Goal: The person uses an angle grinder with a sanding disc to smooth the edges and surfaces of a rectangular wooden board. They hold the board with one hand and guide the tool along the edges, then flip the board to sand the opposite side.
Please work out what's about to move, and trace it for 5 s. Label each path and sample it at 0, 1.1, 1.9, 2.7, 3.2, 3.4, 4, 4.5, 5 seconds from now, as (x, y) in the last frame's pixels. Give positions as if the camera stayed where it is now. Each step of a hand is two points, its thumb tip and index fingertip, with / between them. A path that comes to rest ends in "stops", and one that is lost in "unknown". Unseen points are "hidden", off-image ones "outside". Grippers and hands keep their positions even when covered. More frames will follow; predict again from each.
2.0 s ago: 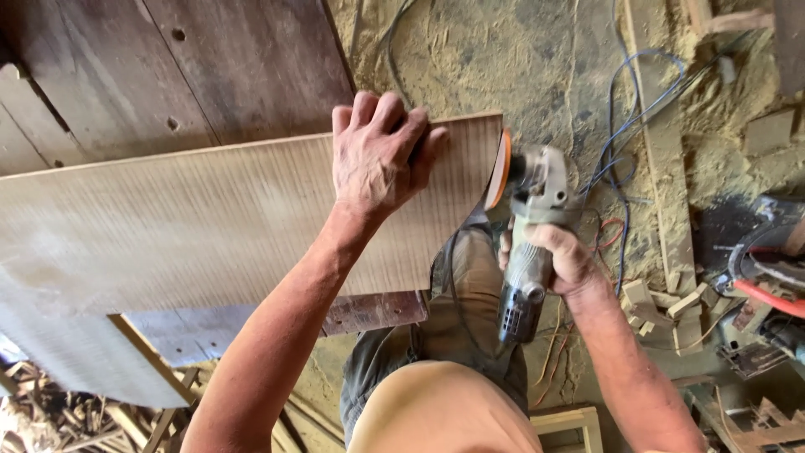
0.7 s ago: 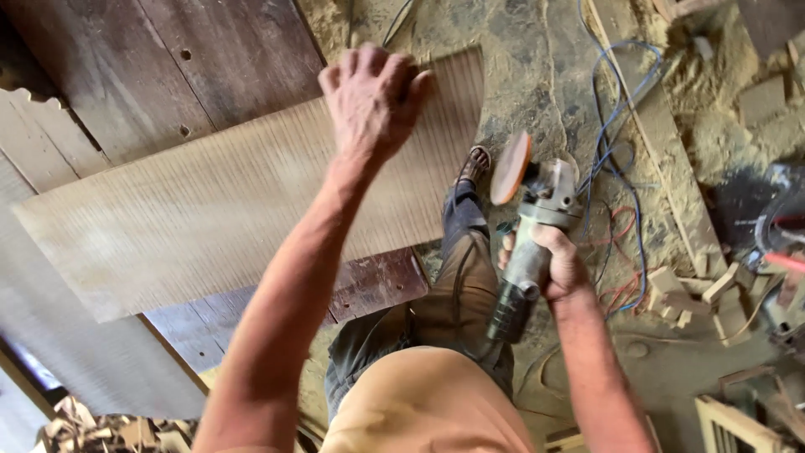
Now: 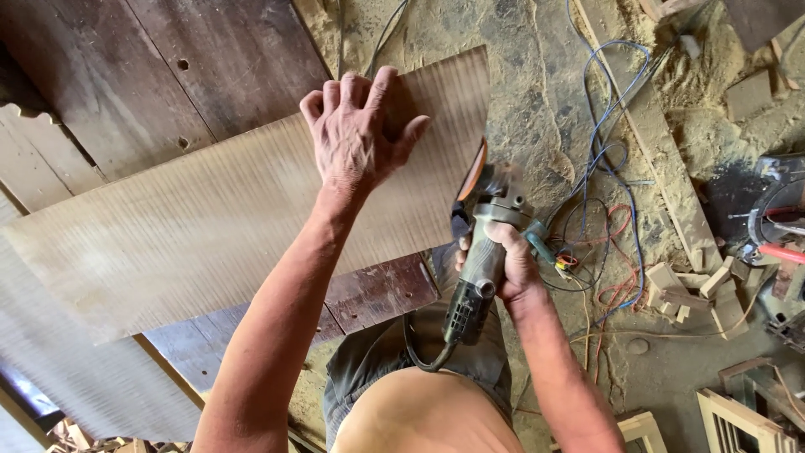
angle grinder with orange sanding disc: (488, 242) (505, 224) (525, 197) (514, 259) (519, 280) (521, 280) (521, 281) (518, 246) (514, 267)
right hand: (486, 230)/(470, 217) (502, 216)/(484, 218) (521, 192)/(502, 192) (507, 268)/(491, 264) (512, 296)/(499, 288) (514, 297)/(501, 290) (512, 296)/(500, 290) (514, 258)/(496, 249) (509, 279)/(494, 273)

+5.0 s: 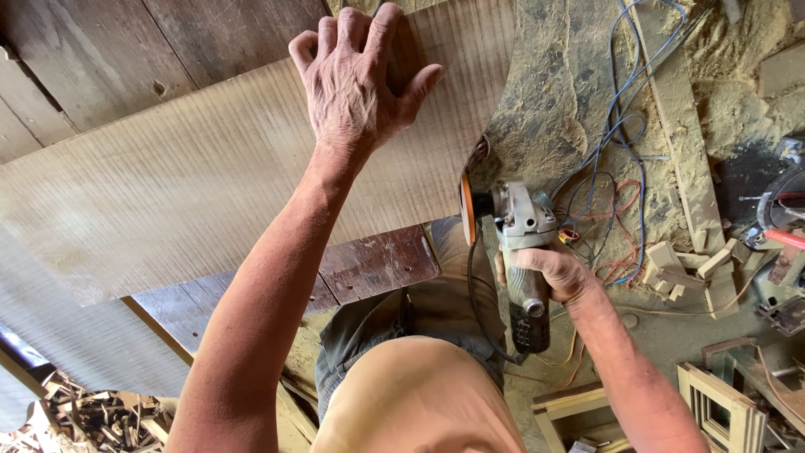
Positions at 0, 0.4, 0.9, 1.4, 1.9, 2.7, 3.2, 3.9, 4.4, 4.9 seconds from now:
right hand: (515, 260)/(499, 252) (520, 249)/(506, 238) (520, 265)/(503, 255) (517, 259)/(498, 246) (511, 265)/(497, 257) (510, 274)/(498, 266) (513, 278)/(497, 261) (513, 277)/(498, 257) (513, 269)/(495, 246) (503, 251)/(492, 223)

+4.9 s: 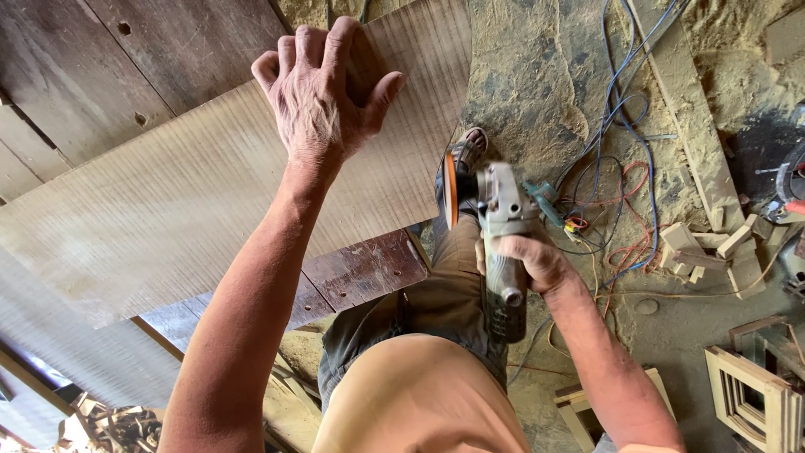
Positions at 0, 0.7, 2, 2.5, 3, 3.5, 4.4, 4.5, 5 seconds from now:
long wooden board with curved end: (241, 174) (240, 175) (241, 175) (244, 173) (238, 175) (245, 170) (248, 173) (250, 174) (232, 199)
angle grinder with orange sanding disc: (504, 234) (503, 247) (509, 251) (510, 248) (511, 255) (520, 250) (502, 247) (507, 255) (590, 290)
left hand: (404, 73)/(354, 25) (405, 72)/(355, 25) (404, 72)/(354, 27) (403, 72)/(354, 26) (404, 70)/(354, 23) (407, 72)/(360, 25) (405, 75)/(360, 29) (405, 77)/(359, 30) (443, 187)/(435, 131)
right hand: (492, 247)/(481, 220) (494, 259)/(478, 239) (497, 264)/(484, 249) (497, 262)/(483, 242) (500, 269)/(487, 248) (511, 263)/(495, 233) (492, 263)/(480, 245) (495, 271)/(483, 255) (579, 286)/(573, 273)

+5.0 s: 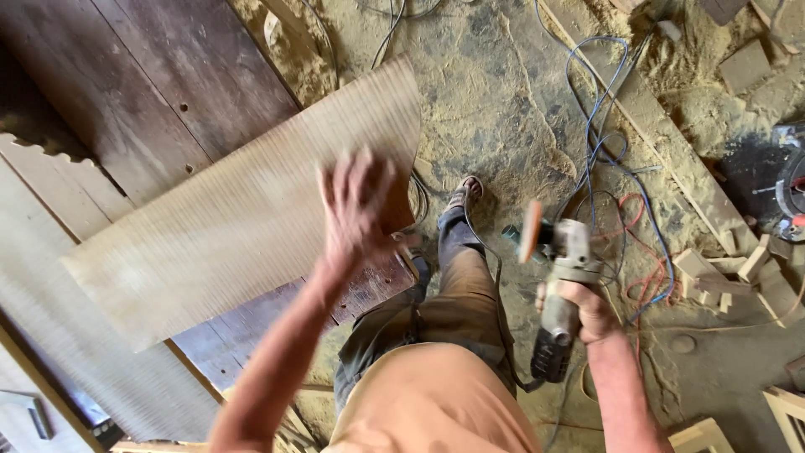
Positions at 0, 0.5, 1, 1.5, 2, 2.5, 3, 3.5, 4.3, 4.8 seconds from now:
long wooden board with curved end: (252, 211) (247, 226) (270, 295) (283, 256) (295, 242) (289, 240) (290, 247) stops
angle grinder with orange sanding disc: (565, 283) (593, 292) (629, 331) (625, 359) (546, 284) (549, 278) (548, 269) (550, 263) (547, 254) (551, 256)
left hand: (418, 200)/(402, 150) (392, 223)/(396, 190) (439, 265)/(436, 263) (389, 192)/(392, 177) (386, 197)/(368, 184) (385, 191)/(368, 188) stops
right hand: (553, 279)/(549, 271) (589, 285)/(577, 281) (629, 330)/(613, 317) (613, 357)/(602, 346) (535, 295)/(529, 291) (541, 294)/(534, 290) (541, 284)/(535, 282) (544, 277)/(534, 272) (542, 269)/(531, 264) (548, 273)/(535, 267)

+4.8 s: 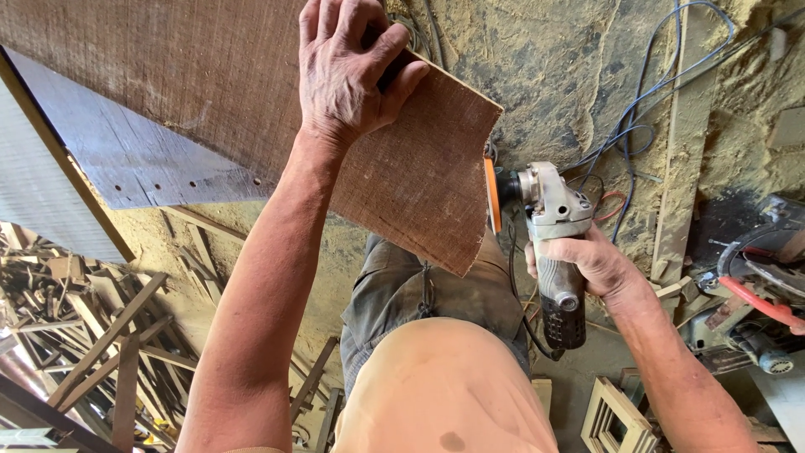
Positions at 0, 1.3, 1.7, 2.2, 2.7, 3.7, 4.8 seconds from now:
long wooden board with curved end: (252, 82) (246, 86) (257, 81) (274, 80) (262, 65) (272, 66) (275, 66)
angle grinder with orange sanding disc: (556, 238) (532, 284) (510, 306) (535, 229) (534, 213) (548, 214) (541, 222)
left hand: (429, 55)/(397, 40) (427, 61)/(402, 38) (426, 65)/(403, 46) (413, 71)/(396, 49) (420, 66)/(397, 46) stops
right hand: (544, 254)/(530, 239) (520, 292)/(508, 281) (498, 315)/(487, 300) (516, 233)/(515, 223) (521, 223)/(509, 195) (537, 227)/(521, 203) (532, 236)/(518, 224)

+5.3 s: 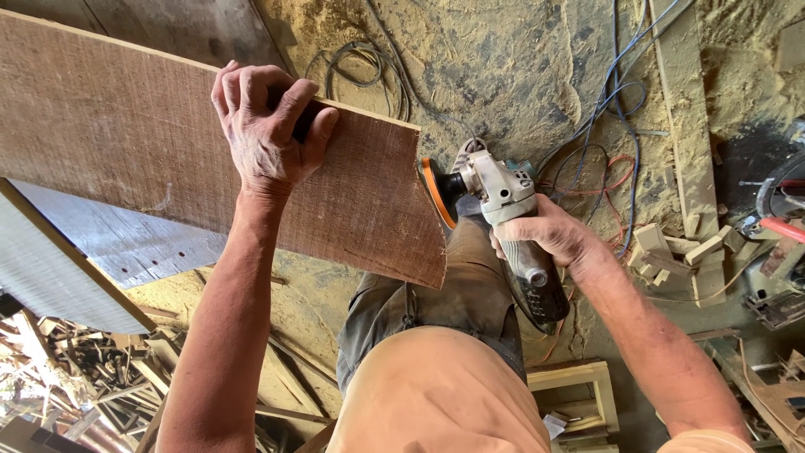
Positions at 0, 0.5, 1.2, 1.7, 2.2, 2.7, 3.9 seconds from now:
long wooden board with curved end: (199, 143) (197, 144) (199, 143) (201, 145) (199, 152) (204, 174) (191, 159)
angle grinder with orange sanding disc: (512, 223) (510, 220) (509, 210) (521, 232) (512, 276) (479, 342) (495, 213)
right hand: (503, 237)/(492, 229) (499, 238)/(490, 230) (497, 229)/(486, 219) (508, 249)/(502, 244) (501, 291)/(491, 276) (470, 348)/(473, 314) (469, 225)/(470, 206)

